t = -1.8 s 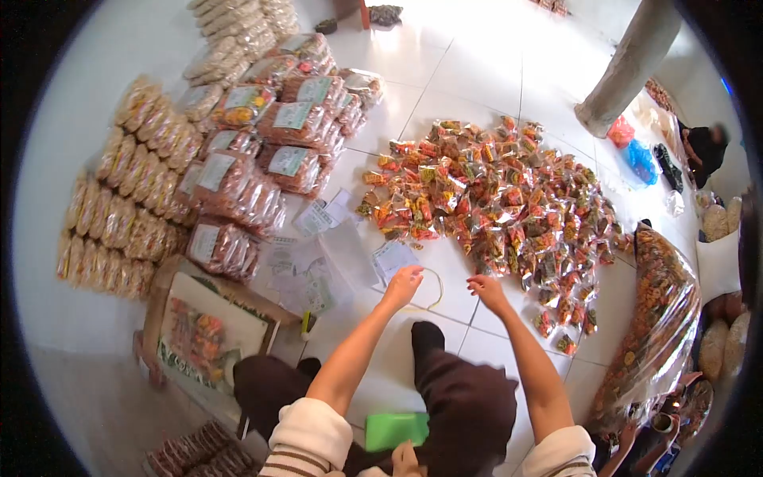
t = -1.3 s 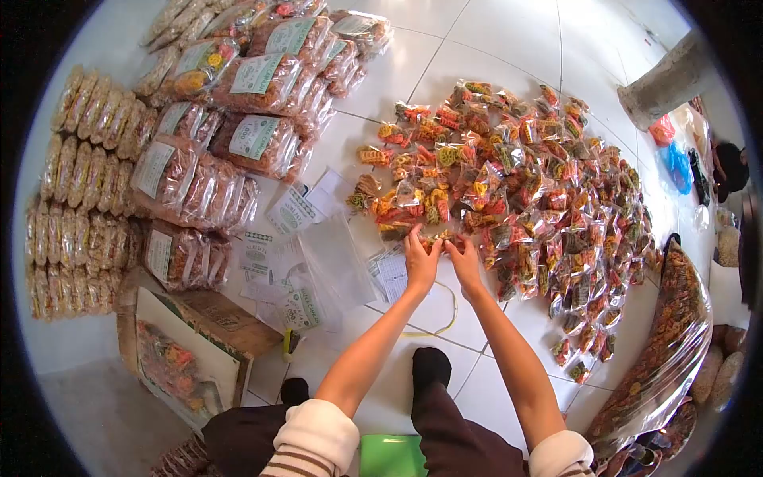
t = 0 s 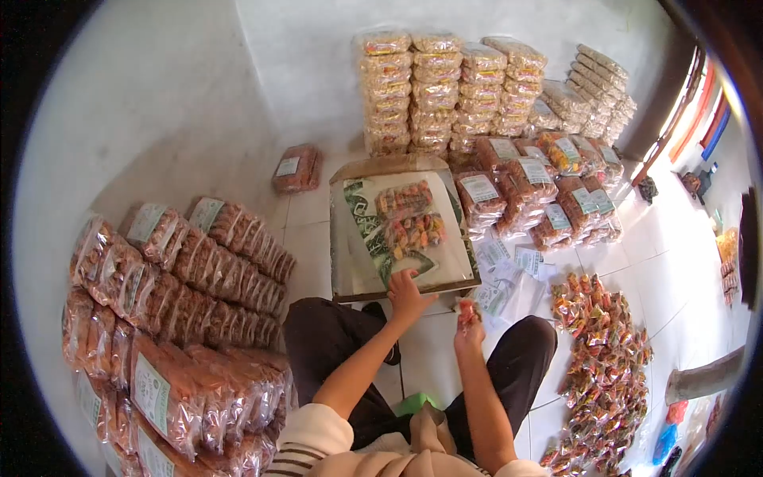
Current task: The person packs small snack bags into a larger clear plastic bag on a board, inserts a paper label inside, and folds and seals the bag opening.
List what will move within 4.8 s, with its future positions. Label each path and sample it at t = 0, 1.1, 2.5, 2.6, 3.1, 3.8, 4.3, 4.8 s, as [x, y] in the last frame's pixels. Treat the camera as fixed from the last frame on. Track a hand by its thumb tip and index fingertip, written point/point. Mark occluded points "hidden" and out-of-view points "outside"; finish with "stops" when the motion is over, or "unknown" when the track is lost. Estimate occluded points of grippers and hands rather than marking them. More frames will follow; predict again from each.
large clear plastic bag of snack packets: [410, 223] [413, 235] [408, 240] [408, 240] [408, 239] [407, 238] [415, 236] [418, 237]
bunch of small colorful snack bags: [466, 314] [449, 310] [423, 279] [417, 278] [411, 274] [406, 271] [413, 267] [416, 269]
left hand: [427, 291]/[414, 274] [422, 292]/[417, 289] [420, 296]/[417, 288] [420, 308]/[420, 301] [421, 304]/[414, 277] [416, 297]/[410, 275] [417, 285]/[395, 266] [423, 280]/[396, 266]
right hand: [476, 308]/[469, 300] [460, 309]/[456, 305] [427, 276]/[432, 267] [427, 280]/[433, 270] [427, 282]/[428, 274] [419, 263]/[423, 252] [423, 276]/[427, 268] [441, 271]/[440, 265]

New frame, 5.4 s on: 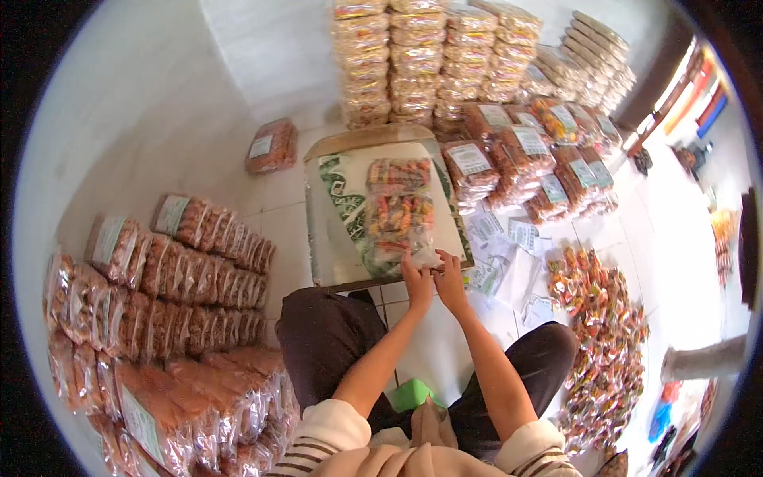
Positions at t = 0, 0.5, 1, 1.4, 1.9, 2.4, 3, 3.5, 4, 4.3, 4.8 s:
white and green paper label: [485, 275] [485, 275] [487, 274] [489, 274] [513, 255] [493, 232] [414, 293] [415, 271] [415, 240] [413, 237] [414, 227]
left hand: [422, 265]/[409, 250] [481, 326]/[482, 317] [477, 281]/[470, 263] [482, 285]/[471, 274] [497, 270]/[483, 254] [479, 230]/[467, 213] [381, 258]/[372, 246] [399, 268]/[393, 265] [414, 289]/[410, 283] [388, 234]/[385, 233] [394, 207]/[391, 193]
right hand: [431, 276]/[436, 255] [501, 329]/[499, 328] [483, 288]/[495, 283] [499, 279]/[503, 279] [525, 264]/[529, 263] [504, 248]/[503, 242] [422, 311]/[424, 305] [420, 286]/[422, 279] [423, 257]/[424, 258] [425, 285]/[435, 269] [410, 266]/[417, 242]

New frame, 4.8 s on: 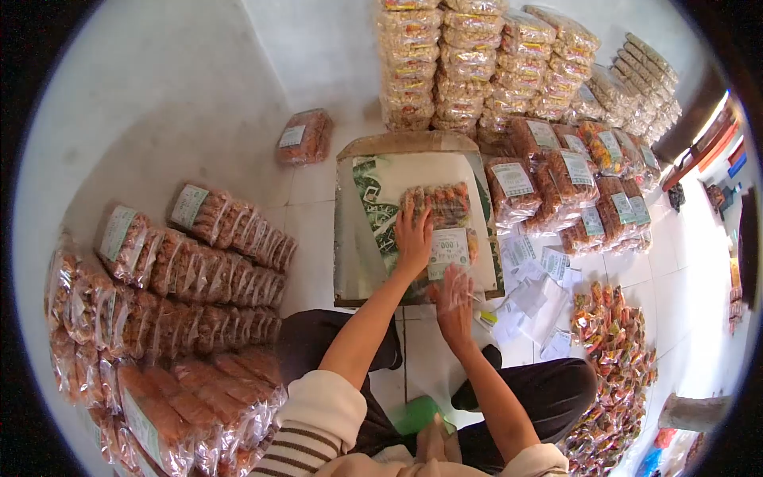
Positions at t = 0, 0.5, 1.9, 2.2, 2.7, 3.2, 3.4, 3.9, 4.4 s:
large clear plastic bag of snack packets: [439, 238] [439, 235] [453, 215] [450, 245] [450, 248] [441, 251] [436, 253] stops
white and green paper label: [449, 252] [442, 230] hidden hidden hidden hidden hidden hidden hidden
left hand: [431, 225]/[428, 209] [431, 230]/[420, 209] [405, 217]/[391, 199] [414, 191]/[410, 172] [430, 264]/[419, 206] [415, 265]/[409, 222] [412, 264]/[407, 227] stops
right hand: [439, 292]/[451, 269] [431, 274]/[440, 237] [538, 224]/[536, 227] [534, 205]/[536, 208] [531, 229]/[537, 235] [534, 227]/[523, 211] [517, 237]/[518, 229] [526, 230]/[530, 214] [500, 212]/[492, 210]

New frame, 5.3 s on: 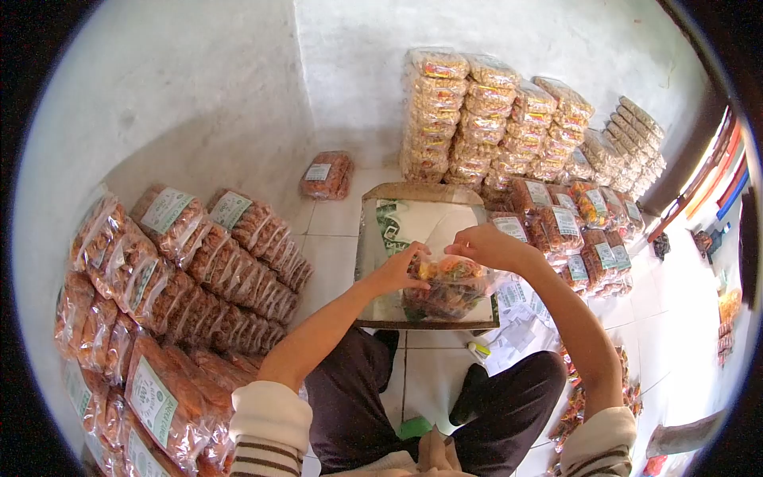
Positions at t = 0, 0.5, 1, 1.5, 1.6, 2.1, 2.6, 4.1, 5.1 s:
large clear plastic bag of snack packets: [445, 285] [448, 287] [448, 286] [449, 285] [450, 286] [449, 286] [454, 281] [469, 272] [480, 280]
left hand: [431, 287]/[427, 252] [431, 287]/[427, 251] [431, 286]/[427, 252] [431, 286]/[429, 252] [430, 287]/[429, 254] [431, 288]/[430, 257] [435, 280]/[430, 249] [455, 274]/[453, 248] [481, 265]/[480, 254]
right hand: [453, 266]/[458, 252] [511, 276]/[510, 273] [517, 263]/[514, 240] [532, 250]/[525, 236] [521, 258]/[514, 241] [523, 235]/[526, 240] [526, 231]/[533, 226] [483, 283]/[507, 245] [493, 269]/[498, 262]

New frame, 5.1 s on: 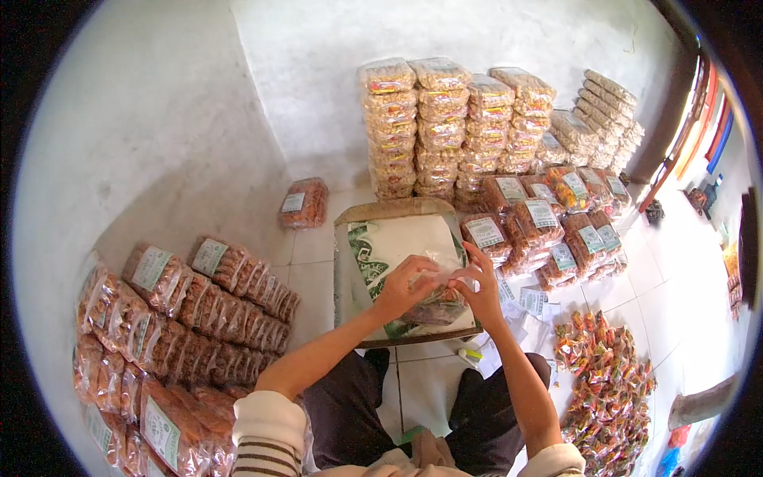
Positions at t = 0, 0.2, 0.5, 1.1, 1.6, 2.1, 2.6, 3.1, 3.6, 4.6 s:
left hand: [435, 283]/[433, 272] [439, 282]/[437, 271] [437, 282]/[437, 274] [422, 315]/[414, 268] [426, 311]/[414, 270] [435, 302]/[435, 280] [437, 278]/[434, 270] [435, 274]/[429, 267] [442, 279]/[426, 252] [435, 270]/[420, 246]
right hand: [449, 284]/[454, 276] [451, 284]/[453, 275] [480, 263]/[477, 248] [447, 317]/[471, 285] [447, 316]/[461, 290] [447, 302]/[449, 291] [452, 280]/[453, 269] [464, 265]/[458, 258] [444, 301]/[458, 279] [441, 268]/[447, 265]

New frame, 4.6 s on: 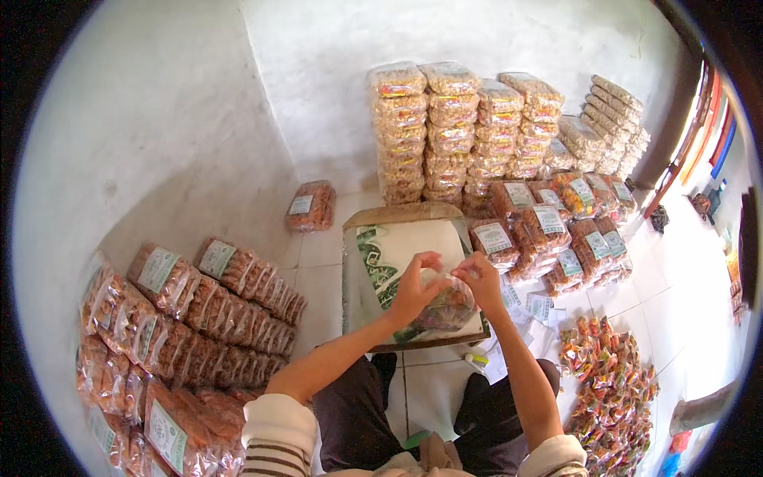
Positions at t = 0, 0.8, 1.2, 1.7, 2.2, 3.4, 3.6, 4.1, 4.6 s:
large clear plastic bag of snack packets: [446, 304] [441, 303] [440, 301] [442, 295] [440, 289] [444, 275] stops
left hand: [447, 276]/[433, 252] [438, 293]/[436, 273] [450, 272]/[440, 261] [446, 259]/[439, 258] [437, 245]/[434, 250] [435, 238]/[435, 244] [436, 237]/[434, 240] [434, 240]/[430, 240] [434, 233]/[432, 235]
right hand: [453, 274]/[458, 271] [448, 256]/[452, 252] [449, 259]/[452, 249] [451, 268]/[456, 254] [461, 247]/[461, 253] [450, 231]/[451, 240] [440, 241]/[441, 246] [474, 240]/[469, 246] [461, 255]/[467, 256]

